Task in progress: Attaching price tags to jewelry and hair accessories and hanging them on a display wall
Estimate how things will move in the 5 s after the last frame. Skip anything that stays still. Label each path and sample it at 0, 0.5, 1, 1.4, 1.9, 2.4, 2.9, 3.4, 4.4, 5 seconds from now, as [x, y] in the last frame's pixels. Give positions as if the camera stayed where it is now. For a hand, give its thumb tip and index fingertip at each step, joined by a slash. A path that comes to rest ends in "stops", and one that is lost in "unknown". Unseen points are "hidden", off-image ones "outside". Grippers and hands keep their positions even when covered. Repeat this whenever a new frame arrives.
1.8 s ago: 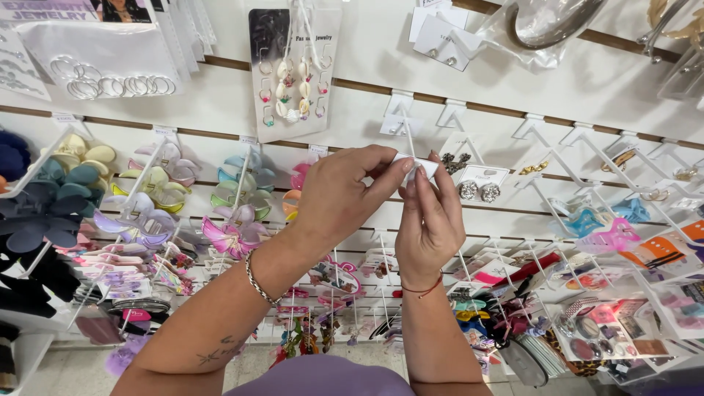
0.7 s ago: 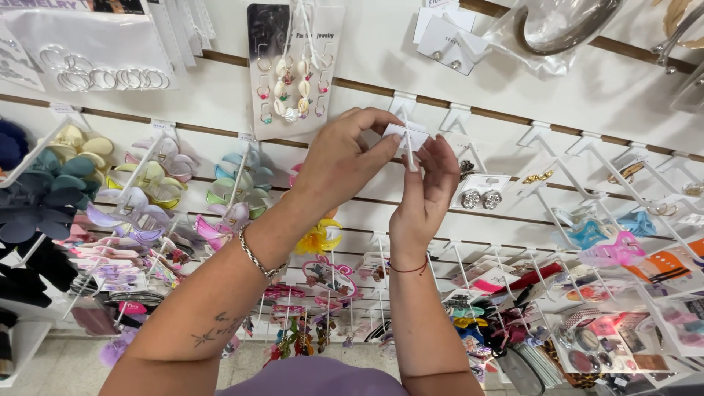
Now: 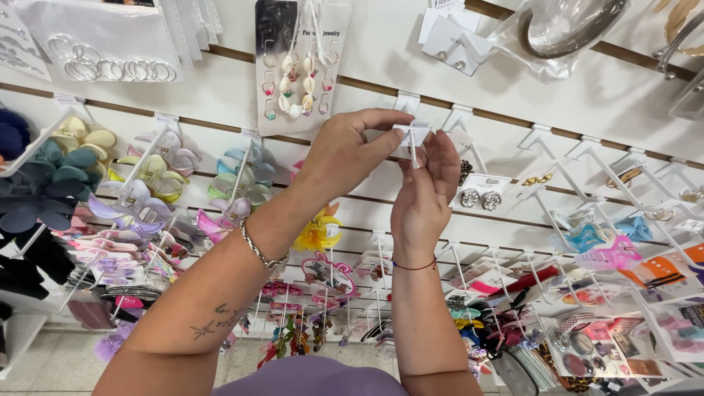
left hand: [394, 137]/[407, 120] [402, 135]/[413, 112] [399, 131]/[407, 118] [397, 131]/[406, 113] [391, 140]/[396, 106] [423, 350]/[435, 340] outside outside unknown
right hand: [416, 162]/[443, 137] [412, 161]/[441, 137] [414, 163]/[431, 137] [411, 166]/[427, 137] [400, 196]/[422, 170] [428, 357]/[425, 349] outside outside unknown

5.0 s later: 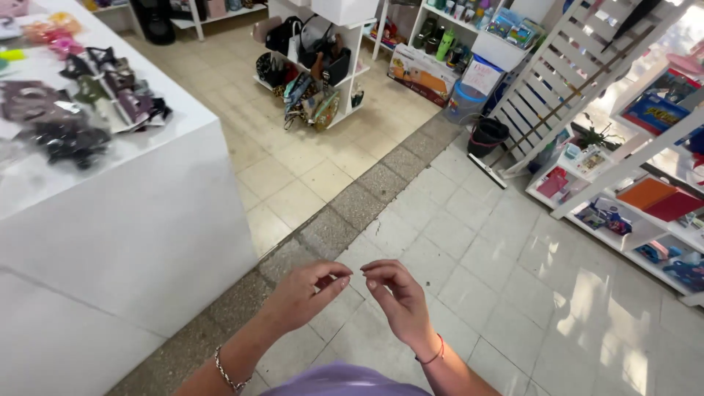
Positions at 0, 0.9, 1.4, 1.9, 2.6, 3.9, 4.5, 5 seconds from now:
left hand: [346, 281]/[351, 276] [298, 47]/[298, 46] outside outside outside outside outside outside
right hand: [371, 281]/[365, 278] [306, 49]/[303, 48] outside outside outside outside outside outside

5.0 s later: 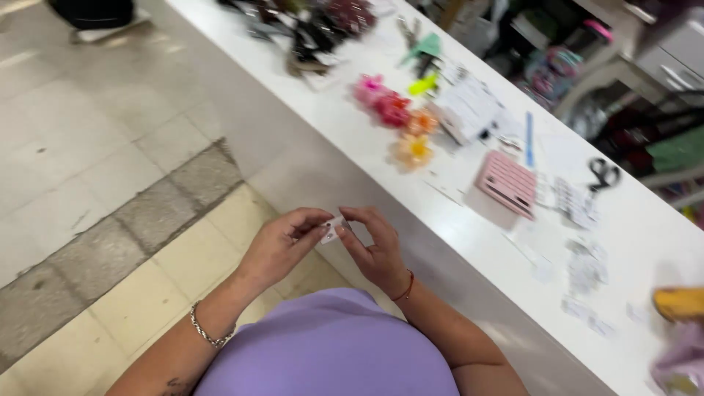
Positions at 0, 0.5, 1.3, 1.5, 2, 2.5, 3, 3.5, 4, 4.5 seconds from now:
small white earring card: [332, 229] [87, 160] outside outside outside outside outside outside outside outside
left hand: [326, 229]/[331, 212] [88, 169]/[84, 155] outside outside outside outside outside outside outside outside
right hand: [340, 227]/[343, 210] [115, 164]/[112, 150] outside outside outside outside outside outside outside outside

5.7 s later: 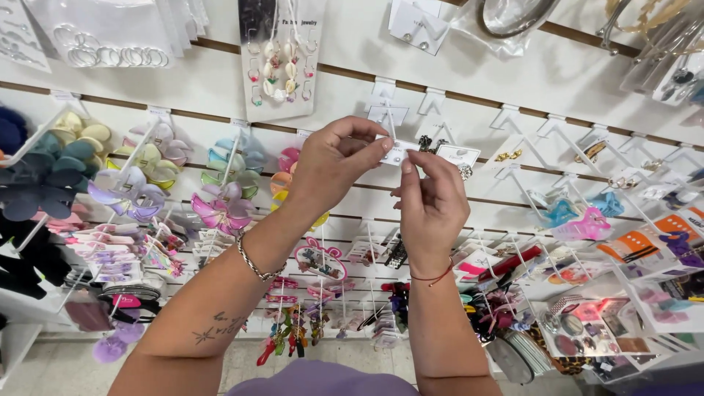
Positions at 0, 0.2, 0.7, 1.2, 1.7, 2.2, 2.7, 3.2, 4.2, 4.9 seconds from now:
small white earring card: [398, 153] [401, 151] [388, 123] [392, 118] [392, 118] hidden hidden hidden hidden hidden
left hand: [390, 145]/[386, 136] [393, 144]/[390, 136] [377, 116]/[375, 107] [367, 216]/[371, 195] outside/[507, 390] outside outside unknown
right hand: [415, 164]/[415, 154] [415, 160]/[418, 151] [385, 155]/[395, 129] [377, 223]/[382, 198] outside outside outside unknown

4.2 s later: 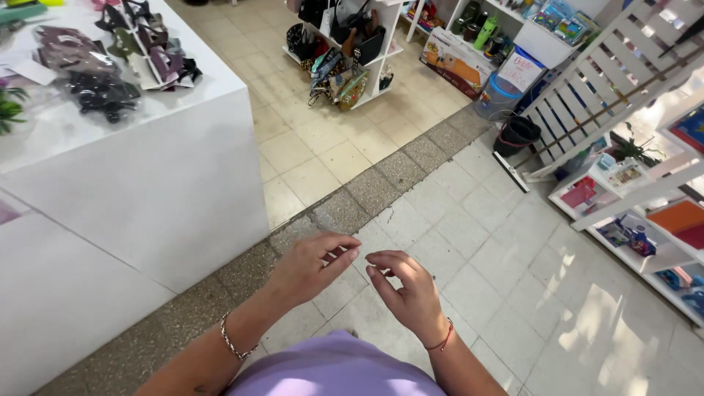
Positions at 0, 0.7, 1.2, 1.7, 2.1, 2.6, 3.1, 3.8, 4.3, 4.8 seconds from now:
left hand: [356, 253]/[361, 246] [348, 59]/[350, 59] outside outside outside outside outside outside outside outside
right hand: [371, 270]/[369, 262] [364, 60]/[359, 57] outside outside outside outside outside outside outside outside

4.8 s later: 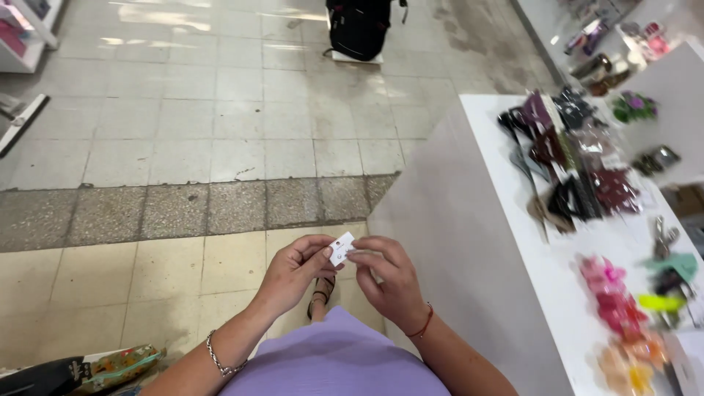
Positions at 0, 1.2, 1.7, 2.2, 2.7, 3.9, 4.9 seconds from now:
small white earring card: [341, 249] outside outside outside outside outside outside
left hand: [330, 250]/[335, 241] outside outside outside outside outside outside
right hand: [360, 258]/[348, 255] outside outside outside outside outside outside

